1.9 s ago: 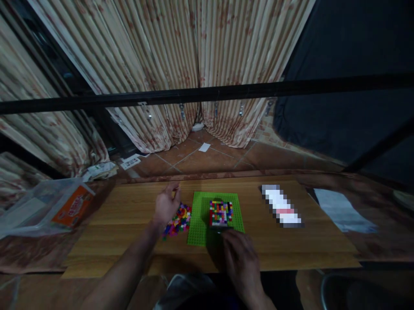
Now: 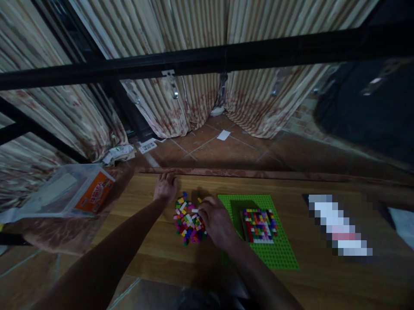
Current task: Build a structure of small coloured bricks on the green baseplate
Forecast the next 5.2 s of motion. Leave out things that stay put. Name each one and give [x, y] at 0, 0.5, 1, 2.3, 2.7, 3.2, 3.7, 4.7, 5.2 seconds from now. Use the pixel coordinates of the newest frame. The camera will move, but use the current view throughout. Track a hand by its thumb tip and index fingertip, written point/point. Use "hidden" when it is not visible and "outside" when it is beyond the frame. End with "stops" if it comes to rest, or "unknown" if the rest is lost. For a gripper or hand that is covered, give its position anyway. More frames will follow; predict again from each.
long white brick: [195, 211] [273, 226] [268, 215] [248, 209] stops
right hand: [201, 211]/[197, 214] [283, 236]/[275, 225] [278, 222]/[271, 216] [256, 210]/[248, 211] [255, 210]/[246, 210] [254, 211]/[247, 209] [247, 204]/[247, 215] [248, 205]/[245, 214] [251, 208]/[242, 210]

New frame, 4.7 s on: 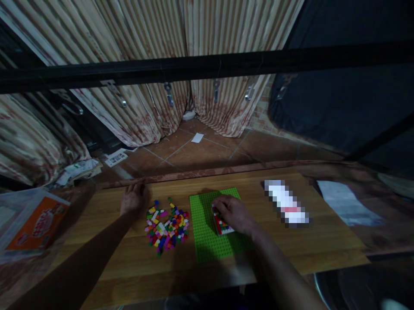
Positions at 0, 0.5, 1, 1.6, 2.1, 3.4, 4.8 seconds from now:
magenta brick: hidden hidden hidden hidden hidden [163, 225] [224, 204]
right hand: [214, 201]/[213, 211] [218, 204]/[211, 208] [217, 205]/[211, 208] [217, 205]/[210, 206] [216, 206]/[210, 207] [167, 225]/[165, 228] [227, 202]/[222, 203]

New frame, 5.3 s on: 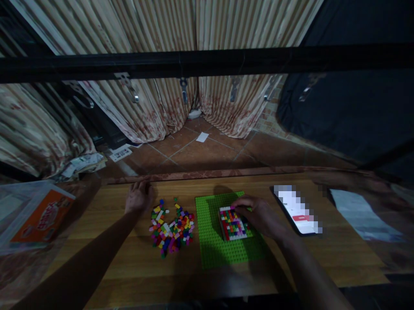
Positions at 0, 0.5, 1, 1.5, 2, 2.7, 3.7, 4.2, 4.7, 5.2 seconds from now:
right hand: [236, 208]/[231, 210] [236, 210]/[231, 209] [227, 204]/[224, 211] [227, 205]/[224, 212] [231, 203]/[227, 211] [237, 210]/[229, 208] [241, 207]/[234, 200] [176, 229]/[169, 232] [155, 212]/[154, 215] [177, 219]/[175, 223]

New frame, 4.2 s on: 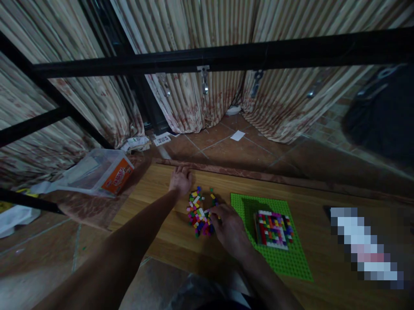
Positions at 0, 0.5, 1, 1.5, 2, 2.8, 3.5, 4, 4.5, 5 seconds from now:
small blue-violet brick: [199, 189] [199, 189] [199, 189] [199, 189] [198, 191] hidden hidden hidden hidden [293, 219]
right hand: [213, 215]/[206, 215] [194, 194]/[192, 196] [213, 207]/[209, 209] [210, 207]/[206, 206] [199, 190]/[195, 192] [207, 204]/[206, 202] [209, 204]/[206, 203] [221, 221]/[212, 219] [290, 245]/[278, 231] [301, 222]/[293, 217]

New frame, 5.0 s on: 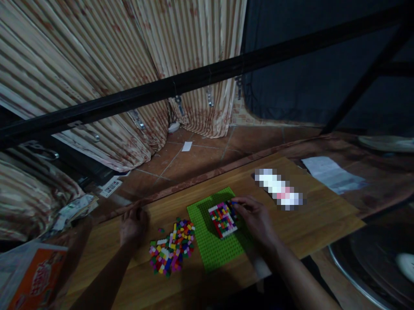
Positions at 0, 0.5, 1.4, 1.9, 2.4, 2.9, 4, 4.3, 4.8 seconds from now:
right hand: [235, 204]/[231, 202] [226, 203]/[223, 202] [224, 205]/[223, 203] [225, 197]/[221, 202] [222, 200]/[222, 207] [218, 204]/[221, 207] [162, 243]/[162, 247] [161, 243]/[160, 244] [160, 240]/[160, 236]

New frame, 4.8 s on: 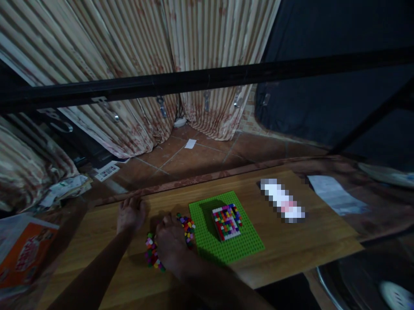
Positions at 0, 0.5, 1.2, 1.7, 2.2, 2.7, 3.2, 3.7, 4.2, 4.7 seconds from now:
small white brick: hidden [163, 240] [250, 215] [237, 206] stops
right hand: [159, 232]/[158, 228] [171, 242]/[162, 243] [251, 219]/[248, 215] [240, 209]/[238, 204] [236, 208]/[235, 204] [234, 210]/[234, 205] [234, 211]/[232, 205] [235, 213]/[233, 212] [236, 212]/[231, 203] [234, 202]/[228, 206]

